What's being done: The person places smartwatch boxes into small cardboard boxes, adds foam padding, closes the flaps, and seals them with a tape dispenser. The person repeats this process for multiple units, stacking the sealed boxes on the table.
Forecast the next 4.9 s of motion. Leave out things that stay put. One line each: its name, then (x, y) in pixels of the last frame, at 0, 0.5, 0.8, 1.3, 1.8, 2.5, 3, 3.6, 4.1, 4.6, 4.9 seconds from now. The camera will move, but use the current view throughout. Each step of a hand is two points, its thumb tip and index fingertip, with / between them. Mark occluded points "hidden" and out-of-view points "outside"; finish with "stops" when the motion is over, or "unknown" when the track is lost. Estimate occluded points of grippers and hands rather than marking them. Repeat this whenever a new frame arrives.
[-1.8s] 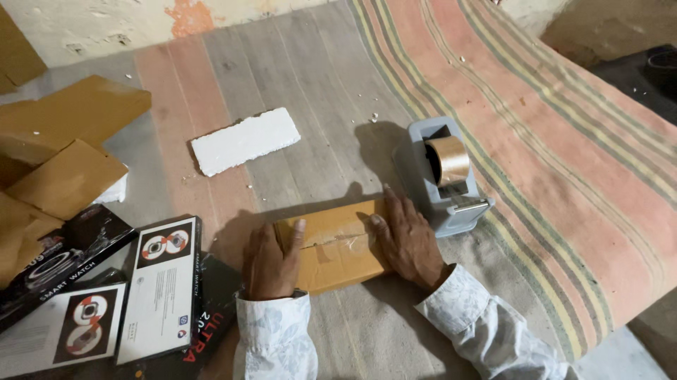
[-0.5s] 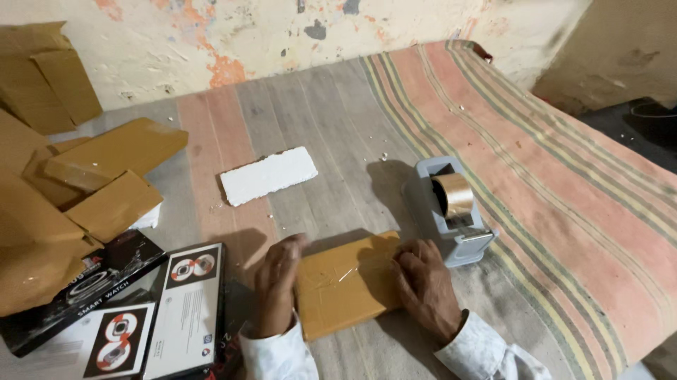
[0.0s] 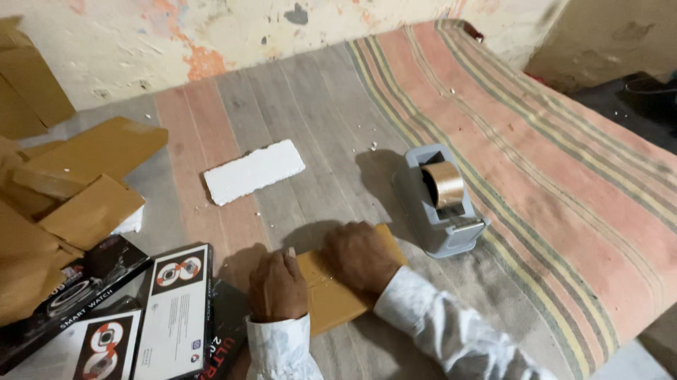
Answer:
taped brown cardboard box: (338, 283) (351, 275) (350, 260) (342, 278) (352, 261) (619, 125) (527, 160) stops
brown cardboard box with flaps: (21, 264) (21, 264) (21, 264) (21, 264) (21, 264) (21, 264) (21, 264) (21, 264) outside (307, 239) (318, 248)
left hand: (291, 254)/(287, 261) (341, 257)/(303, 242) (341, 260)/(292, 226) (323, 263)/(319, 258) (315, 243)/(297, 224) (291, 238)/(295, 233) (316, 249)/(300, 245) (314, 252)/(298, 244) (211, 250)/(240, 226) (213, 276)/(222, 221) (234, 264)/(230, 215)
right hand: (321, 257)/(336, 251) (382, 234)/(390, 218) (416, 226)/(407, 209) (372, 256)/(377, 247) (401, 218)/(395, 215) outside/(640, 151) (453, 245)/(452, 220) (101, 347)/(61, 344) (102, 247)/(84, 238) (394, 268)/(379, 272) (414, 260)/(399, 267)

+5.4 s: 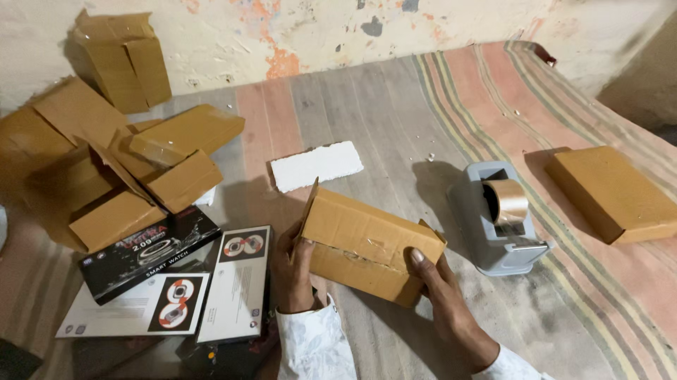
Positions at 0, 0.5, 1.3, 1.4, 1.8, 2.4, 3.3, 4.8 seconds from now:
brown cardboard box with flaps: (368, 246) (367, 235) (371, 240) (363, 239) (372, 247) (377, 250) (391, 290) (399, 276)
left hand: (310, 235)/(306, 220) (309, 230)/(305, 215) (331, 249)/(309, 231) (324, 244)/(312, 232) (306, 244)/(309, 221) (357, 278)/(324, 221) (315, 286)/(320, 262) (393, 308)/(354, 239)
right hand: (417, 254)/(423, 235) (406, 250)/(422, 223) (411, 262)/(428, 218) (406, 265)/(405, 233) (401, 292)/(406, 280) (403, 243)/(400, 202) (419, 246)/(423, 243) (404, 258)/(397, 248)

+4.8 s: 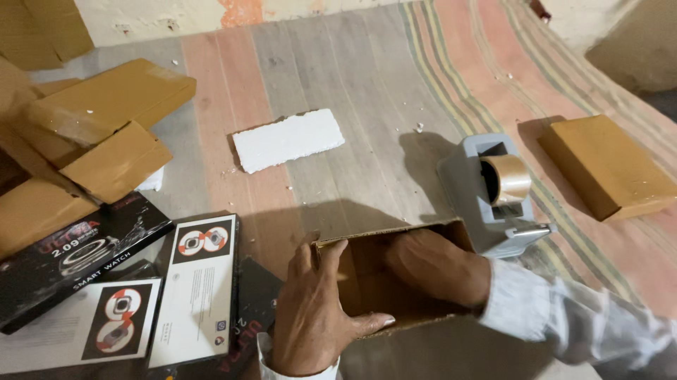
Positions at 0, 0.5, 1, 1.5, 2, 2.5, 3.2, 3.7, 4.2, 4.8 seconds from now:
brown cardboard box with flaps: (391, 280) (402, 282) (405, 281) (382, 251) (388, 252) (380, 245) (374, 260) (374, 258) (374, 253) (388, 247)
white foam sheet: (288, 140) (288, 140) (288, 140) (288, 140) (288, 140) (296, 126) (362, 257) (367, 263) (356, 266) (340, 294)
left hand: (387, 322)/(338, 237) (391, 326)/(339, 237) (385, 324)/(335, 243) (374, 296)/(320, 232) (380, 302)/(314, 229) (381, 294)/(308, 226) (381, 301)/(314, 230) (376, 302)/(314, 235) (377, 303)/(313, 231) (373, 295)/(318, 228)
right hand: (399, 259)/(390, 247) (406, 277)/(411, 284) (400, 264)/(386, 246) (425, 301)/(403, 281) (341, 161)/(331, 144) (336, 152)/(302, 97) (394, 284)/(361, 229) (413, 238)/(393, 207) (397, 248)/(367, 233) outside/(161, 306)

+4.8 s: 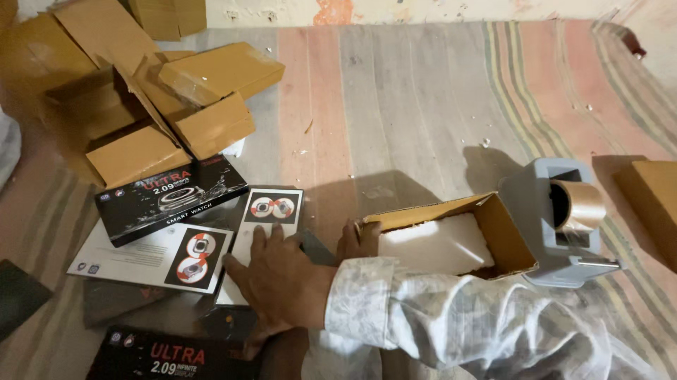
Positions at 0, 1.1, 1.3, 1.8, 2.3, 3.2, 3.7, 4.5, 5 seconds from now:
brown cardboard box with flaps: (444, 243) (429, 250) (424, 240) (435, 246) (436, 256) (427, 257) (437, 258) (433, 248) (426, 256)
black and white smartwatch box: (261, 245) (523, 212) (527, 236) (438, 246) (450, 254) (442, 259) (461, 252) stops
left hand: (422, 285)/(381, 214) (423, 287)/(371, 214) (422, 288)/(375, 212) (411, 288)/(391, 216) (406, 291)/(379, 222) (414, 281)/(383, 221) (422, 293)/(383, 222) (435, 267)/(409, 225) (414, 247)/(395, 210)
right hand: (259, 330)/(235, 255) (560, 186)/(549, 175) (556, 201)/(547, 185) (466, 222)/(479, 175) (504, 252)/(500, 220) (470, 269)/(447, 245) (497, 265)/(521, 218) (474, 241)/(479, 202) (468, 279)/(473, 243)

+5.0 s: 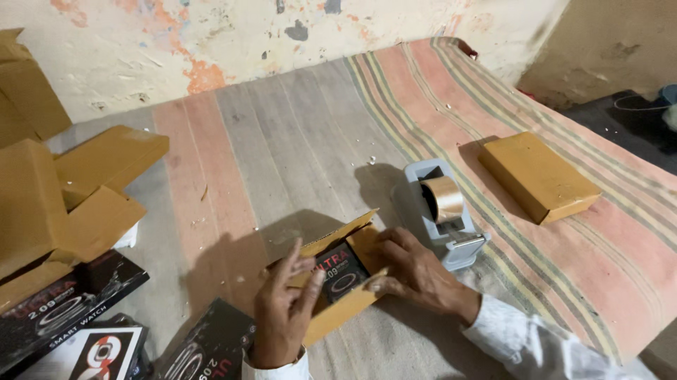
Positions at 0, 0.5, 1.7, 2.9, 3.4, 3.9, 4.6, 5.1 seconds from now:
brown cardboard box with flaps: (333, 277) (344, 274) (383, 271) (410, 239) (411, 240) (417, 240) stops
strip of clear tape: hidden hidden hidden (471, 241) (475, 263) (477, 276) (490, 292) (488, 292)
left hand: (315, 274)/(295, 243) (353, 294)/(308, 243) (418, 312)/(374, 243) (439, 271)/(414, 237) (445, 272)/(414, 240) (480, 265)/(411, 235) (470, 260)/(404, 233) (481, 273)/(418, 226)
right hand: (374, 284)/(375, 249) (388, 248)/(380, 218) (422, 333)/(437, 282) (484, 243)/(484, 250) (483, 276)/(483, 289) (481, 282)/(481, 283) (501, 297)/(493, 300) (488, 303)/(485, 302)

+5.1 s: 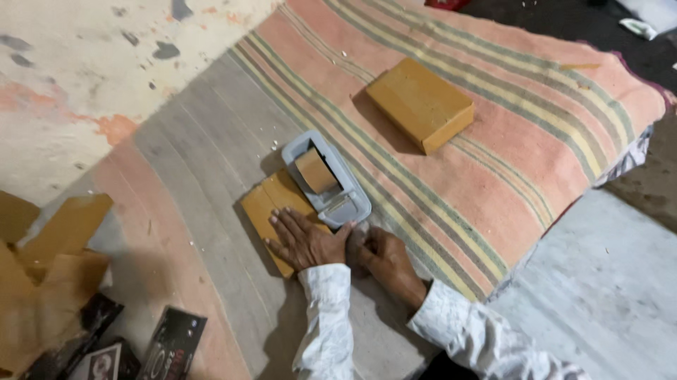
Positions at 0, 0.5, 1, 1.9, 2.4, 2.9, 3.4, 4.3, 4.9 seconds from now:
brown cardboard box with flaps: (282, 220) (277, 225) (255, 234) (271, 278) (256, 291) (257, 288) (256, 287) (257, 285) (281, 287)
strip of clear tape: (358, 241) (304, 273) (270, 284) (256, 325) (188, 334) (210, 318) (220, 311) (222, 308) (239, 306)
left hand: (353, 225)/(283, 211) (306, 250)/(278, 229) (257, 283)/(259, 236) (286, 323)/(261, 291) (282, 323)/(246, 310) (285, 323)/(249, 313) (285, 323)/(242, 304) (285, 318)/(246, 313) (295, 319)/(226, 305)
right hand: (358, 250)/(359, 249) (318, 257)/(319, 257) (296, 272)/(297, 268) (291, 292)/(304, 301) (220, 307)/(243, 296) (238, 294)/(254, 279) (252, 289)/(265, 268) (246, 291)/(242, 244) (250, 265)/(248, 236)

